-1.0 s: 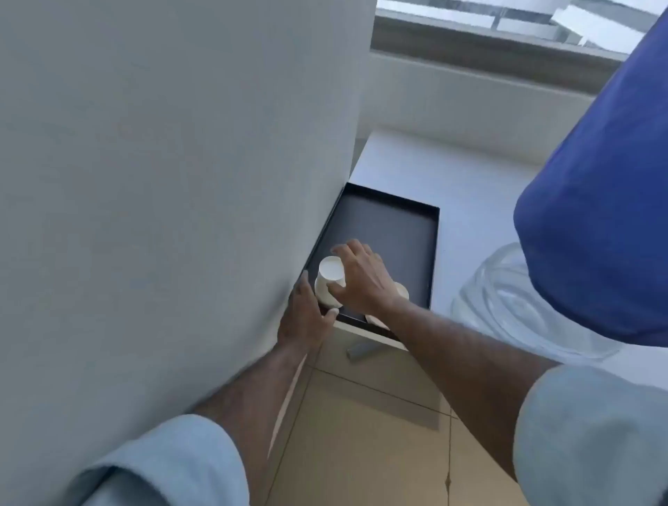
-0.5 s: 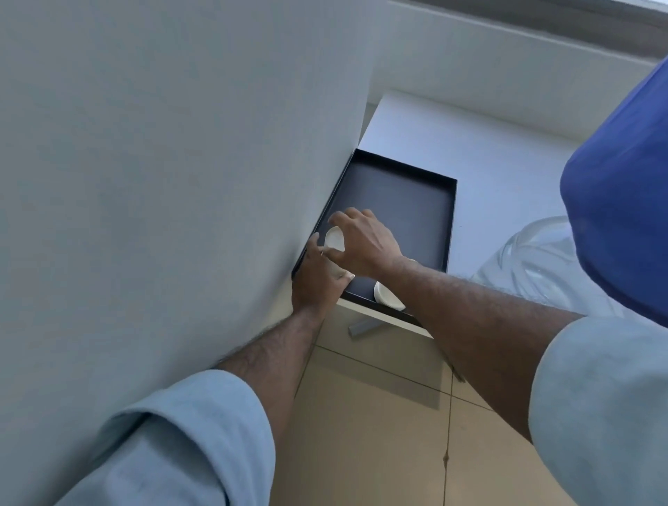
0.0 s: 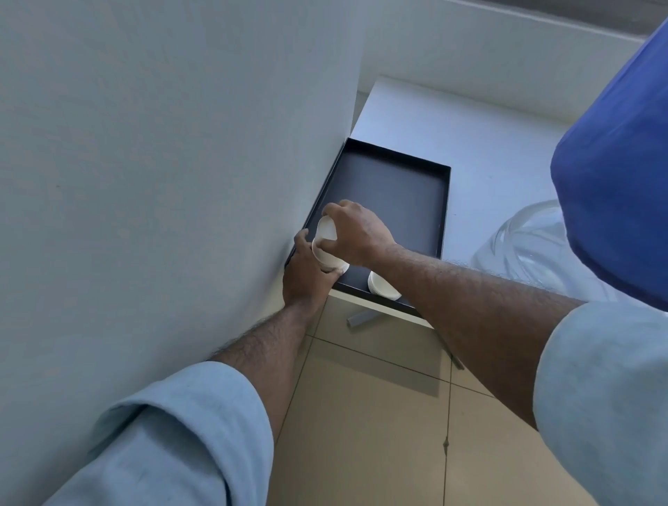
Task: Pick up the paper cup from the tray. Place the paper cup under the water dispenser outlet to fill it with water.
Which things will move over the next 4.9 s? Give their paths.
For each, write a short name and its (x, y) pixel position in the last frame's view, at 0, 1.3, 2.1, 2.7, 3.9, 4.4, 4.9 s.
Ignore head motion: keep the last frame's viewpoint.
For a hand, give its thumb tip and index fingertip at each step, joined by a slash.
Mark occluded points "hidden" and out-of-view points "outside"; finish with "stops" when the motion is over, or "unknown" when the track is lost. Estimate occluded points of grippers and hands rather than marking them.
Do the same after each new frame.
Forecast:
white paper cup: (327, 234) (438, 246) (523, 405) (523, 388) (521, 384) (518, 381) (517, 380)
left hand: (346, 270)/(305, 232) (383, 267)/(355, 245) (552, 450)/(513, 367) (553, 395)/(543, 373) (557, 365)/(537, 369) stops
right hand: (316, 240)/(326, 216) (450, 260)/(468, 256) (502, 426)/(526, 387) (494, 398)/(517, 376) (499, 392)/(527, 372) stops

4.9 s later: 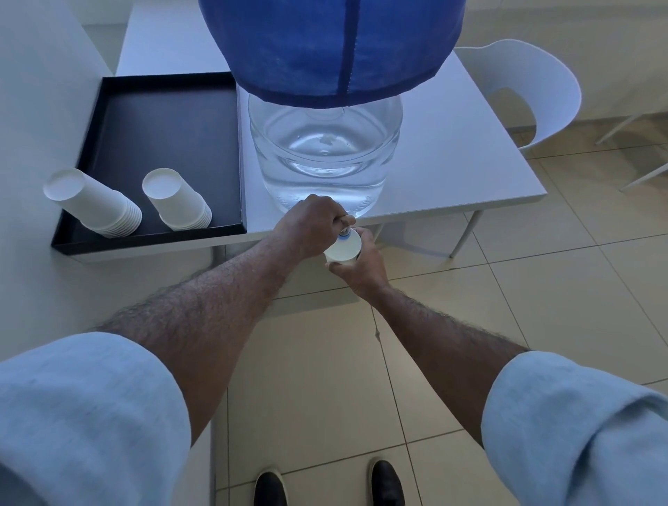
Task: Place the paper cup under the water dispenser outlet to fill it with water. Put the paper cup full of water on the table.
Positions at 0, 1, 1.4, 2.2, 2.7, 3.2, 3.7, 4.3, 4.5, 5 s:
white paper cup: (343, 247) (344, 252) (346, 251) (346, 251) (345, 252) (346, 253) (348, 253) (353, 263) (369, 263) (440, 224)
left hand: (346, 216)/(346, 226) (351, 216)/(349, 226) (351, 217)/(348, 226) (347, 223)/(341, 235) (351, 226)/(346, 228) (353, 231)/(349, 229) (353, 237)/(352, 222) (330, 257)/(326, 218) (321, 290)/(318, 264) (356, 355)/(353, 323)
right hand: (328, 264)/(346, 236) (329, 268)/(346, 240) (331, 267)/(348, 239) (330, 267)/(348, 239) (329, 267)/(347, 239) (330, 269)/(349, 240) (330, 268)/(348, 240) (339, 278)/(358, 252) (355, 280)/(374, 254) (420, 239)/(447, 213)

